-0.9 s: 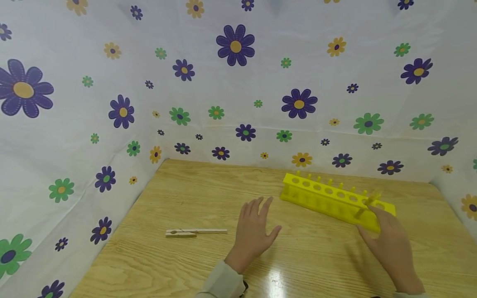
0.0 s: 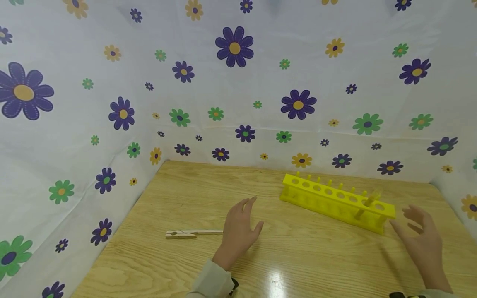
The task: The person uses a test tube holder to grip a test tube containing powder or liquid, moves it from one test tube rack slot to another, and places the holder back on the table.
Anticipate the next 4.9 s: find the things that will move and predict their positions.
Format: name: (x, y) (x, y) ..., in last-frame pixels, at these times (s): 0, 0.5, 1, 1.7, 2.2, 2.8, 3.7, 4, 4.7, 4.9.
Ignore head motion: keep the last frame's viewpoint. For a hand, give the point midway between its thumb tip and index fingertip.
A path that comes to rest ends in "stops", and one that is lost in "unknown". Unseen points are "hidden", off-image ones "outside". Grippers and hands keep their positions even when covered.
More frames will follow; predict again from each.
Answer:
left hand: (251, 206) (232, 209) (217, 214) (200, 215) (201, 219) (198, 225) (194, 227) (193, 226) (196, 221) (194, 213)
right hand: (382, 208) (378, 208) (375, 209) (372, 209) (369, 210) (364, 210) stops

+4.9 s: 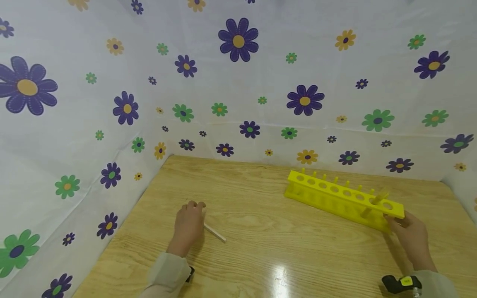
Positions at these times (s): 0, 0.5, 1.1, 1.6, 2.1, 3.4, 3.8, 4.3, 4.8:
wooden test tube holder: (203, 223) (201, 223) (196, 221) (194, 221) (194, 222) (191, 223) (191, 223) (196, 216) (207, 210)
left hand: (198, 209) (199, 209) (203, 211) (192, 214) (190, 214) (190, 219) (190, 218) (195, 212) (206, 206)

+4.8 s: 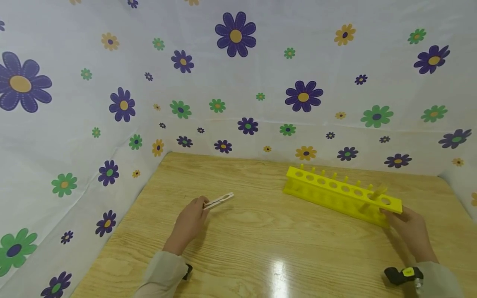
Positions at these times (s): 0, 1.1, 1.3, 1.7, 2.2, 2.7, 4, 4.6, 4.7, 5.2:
wooden test tube holder: (205, 208) (211, 204) (213, 204) (218, 204) (223, 198) (228, 193) (254, 181) (271, 180) (274, 180) (288, 178)
left hand: (205, 203) (213, 201) (215, 201) (221, 201) (225, 195) (230, 190) (255, 180) (270, 180) (273, 179) (286, 177)

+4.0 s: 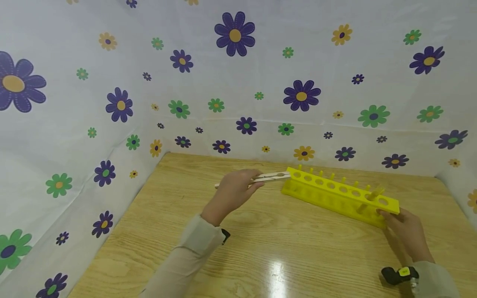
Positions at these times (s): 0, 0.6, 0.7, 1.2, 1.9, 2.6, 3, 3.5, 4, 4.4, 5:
wooden test tube holder: (253, 180) (270, 178) (274, 178) (288, 175) (305, 173) (323, 171) (327, 171) (335, 172) (340, 172) (346, 173) (352, 173)
left hand: (255, 179) (270, 178) (273, 177) (285, 175) (300, 173) (316, 171) (321, 171) (326, 171) (332, 173) (338, 173) (343, 175)

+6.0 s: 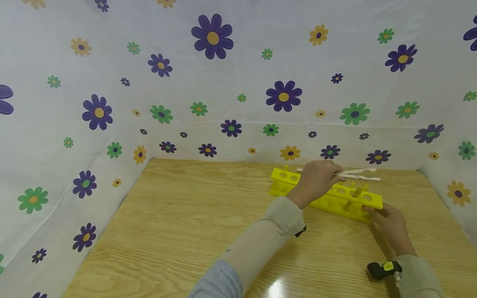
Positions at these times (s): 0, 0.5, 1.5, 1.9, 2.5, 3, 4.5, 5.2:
wooden test tube holder: (339, 173) (340, 174) (341, 176) (341, 176) (341, 177) (340, 179) (338, 185) (337, 188)
left hand: (331, 174) (331, 176) (332, 179) (333, 179) (330, 182) (332, 181) (327, 188) (327, 190)

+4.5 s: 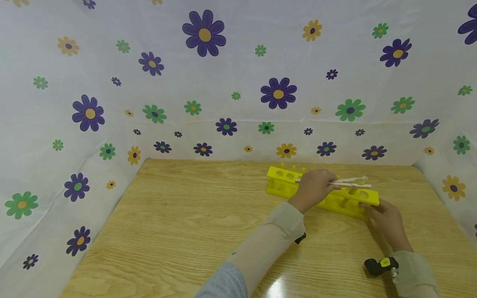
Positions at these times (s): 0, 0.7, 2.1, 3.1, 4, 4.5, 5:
wooden test tube holder: (334, 182) (333, 185) (331, 190) (330, 193) stops

